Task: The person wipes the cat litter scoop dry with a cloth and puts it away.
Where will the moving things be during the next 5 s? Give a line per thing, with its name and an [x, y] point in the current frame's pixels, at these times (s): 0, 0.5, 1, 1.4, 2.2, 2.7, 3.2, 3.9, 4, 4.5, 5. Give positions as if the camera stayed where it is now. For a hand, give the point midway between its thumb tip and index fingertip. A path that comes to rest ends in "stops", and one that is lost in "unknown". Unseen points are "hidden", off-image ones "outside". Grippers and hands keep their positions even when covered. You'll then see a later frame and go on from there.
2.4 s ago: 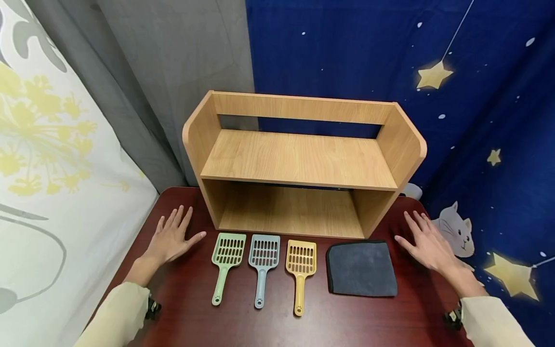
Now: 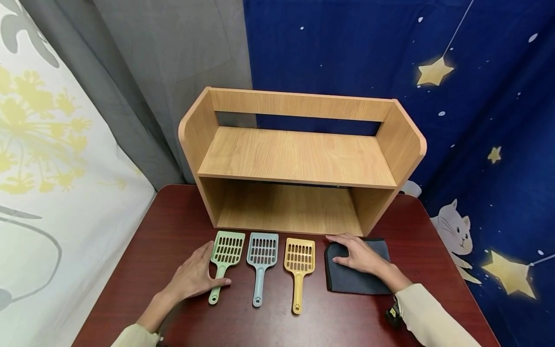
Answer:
green cat litter scoop: [225, 257] [225, 256] [225, 255] [224, 253] [223, 252] [222, 250] [224, 243] [247, 234] [251, 234] [275, 238] [285, 238]
dark gray cloth: [359, 267] [359, 267] [360, 267] [363, 264] [364, 258] [358, 249] [356, 242] [348, 236] [346, 235] [325, 230] [317, 241]
left hand: [215, 262] [213, 261] [210, 262] [207, 261] [205, 264] [204, 261] [206, 255] [230, 242] [234, 241] [257, 242] [276, 242]
right hand: [325, 249] [324, 248] [329, 243] [339, 235] [357, 227] [360, 227] [362, 225] [354, 221] [350, 220] [323, 217] [290, 226]

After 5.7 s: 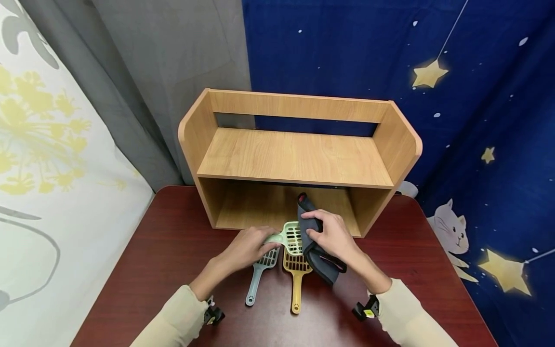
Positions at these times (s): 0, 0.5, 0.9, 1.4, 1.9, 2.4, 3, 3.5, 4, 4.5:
green cat litter scoop: [290, 238] [286, 240] [289, 238] [285, 236] [292, 244] [298, 247] [290, 246] [293, 248] [284, 237] [288, 233]
dark gray cloth: [320, 240] [312, 241] [322, 238] [328, 226] [320, 221] [301, 220] [311, 223] [303, 223] [329, 229] [325, 226]
right hand: [299, 225] [288, 229] [309, 222] [327, 216] [320, 214] [301, 219] [309, 219] [303, 221] [328, 216] [333, 214]

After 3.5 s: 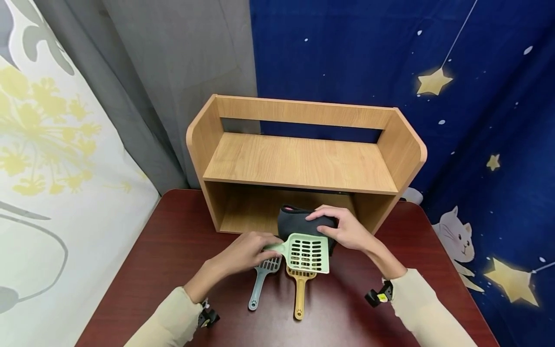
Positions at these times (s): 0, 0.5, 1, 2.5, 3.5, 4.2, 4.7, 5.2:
green cat litter scoop: [297, 252] [288, 241] [292, 236] [300, 232] [284, 236] [285, 226] stops
dark gray cloth: [307, 227] [333, 234] [329, 231] [309, 242] [340, 237] [327, 235] [305, 240] [316, 233]
left hand: [278, 252] [269, 245] [272, 241] [282, 238] [265, 240] [267, 234] stops
right hand: [307, 225] [332, 221] [337, 219] [324, 223] [350, 221] [326, 229] [288, 241] [312, 224]

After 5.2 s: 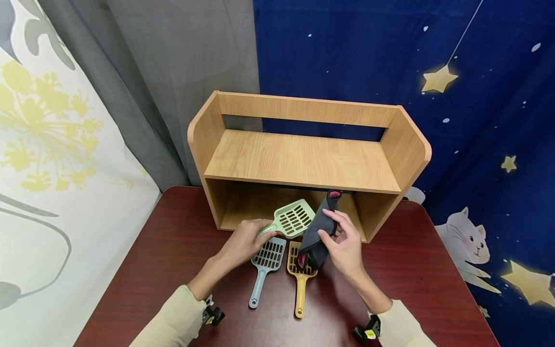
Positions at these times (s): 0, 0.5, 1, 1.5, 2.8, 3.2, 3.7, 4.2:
green cat litter scoop: [286, 222] [285, 215] [286, 222] [283, 223] [260, 215] [254, 210] [251, 206] [250, 204]
dark gray cloth: [318, 231] [302, 237] [313, 234] [323, 229] [361, 240] [366, 244] [362, 245] hidden
left hand: [270, 228] [276, 226] [270, 228] [265, 231] [247, 224] [243, 221] [243, 218] [244, 213]
right hand: [314, 223] [286, 238] [310, 224] [325, 218] [368, 232] [372, 236] [368, 238] unknown

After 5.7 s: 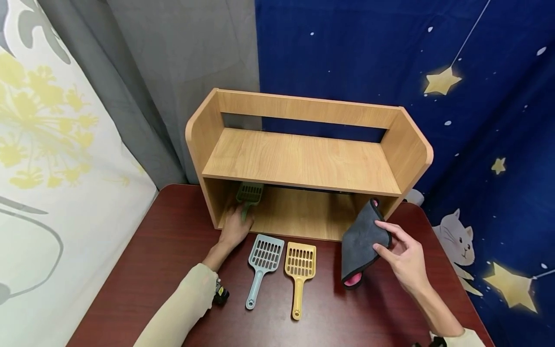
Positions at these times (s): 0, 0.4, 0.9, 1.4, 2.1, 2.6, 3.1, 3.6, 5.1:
blue cat litter scoop: [263, 262] [263, 262] [263, 262] [263, 262] [261, 261] [260, 258] [253, 252] [268, 249] [293, 255]
dark gray cloth: [363, 242] [363, 242] [357, 242] [352, 241] [346, 242] [347, 242] [346, 239] [339, 235] [315, 230]
left hand: [244, 208] [247, 217] [253, 250] [254, 265] [246, 267] [242, 269] [236, 261] [250, 256] [274, 255]
right hand: [370, 236] [366, 233] [364, 232] [358, 228] [351, 229] [352, 229] [350, 228] [342, 222] [316, 223]

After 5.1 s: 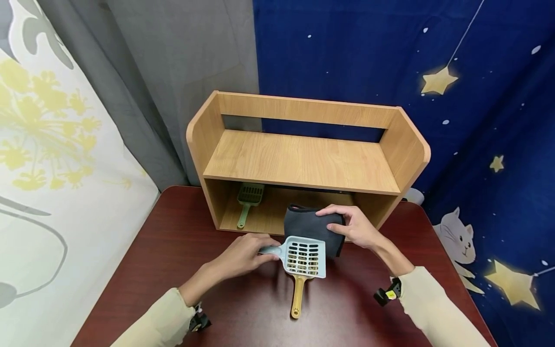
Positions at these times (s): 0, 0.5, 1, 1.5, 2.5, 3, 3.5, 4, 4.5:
blue cat litter scoop: [294, 254] [297, 254] [297, 254] [289, 248] [289, 240] [294, 238] [288, 238] [295, 238] [294, 238]
dark gray cloth: [315, 229] [310, 227] [310, 227] [329, 232] [317, 240] [324, 238] [316, 239] [324, 238] [336, 237]
left hand: [275, 254] [279, 254] [279, 254] [269, 249] [284, 241] [278, 239] [283, 240] [280, 240] [274, 241]
right hand: [316, 223] [310, 220] [311, 222] [331, 218] [293, 225] [312, 219] [291, 225] [313, 221] [333, 219]

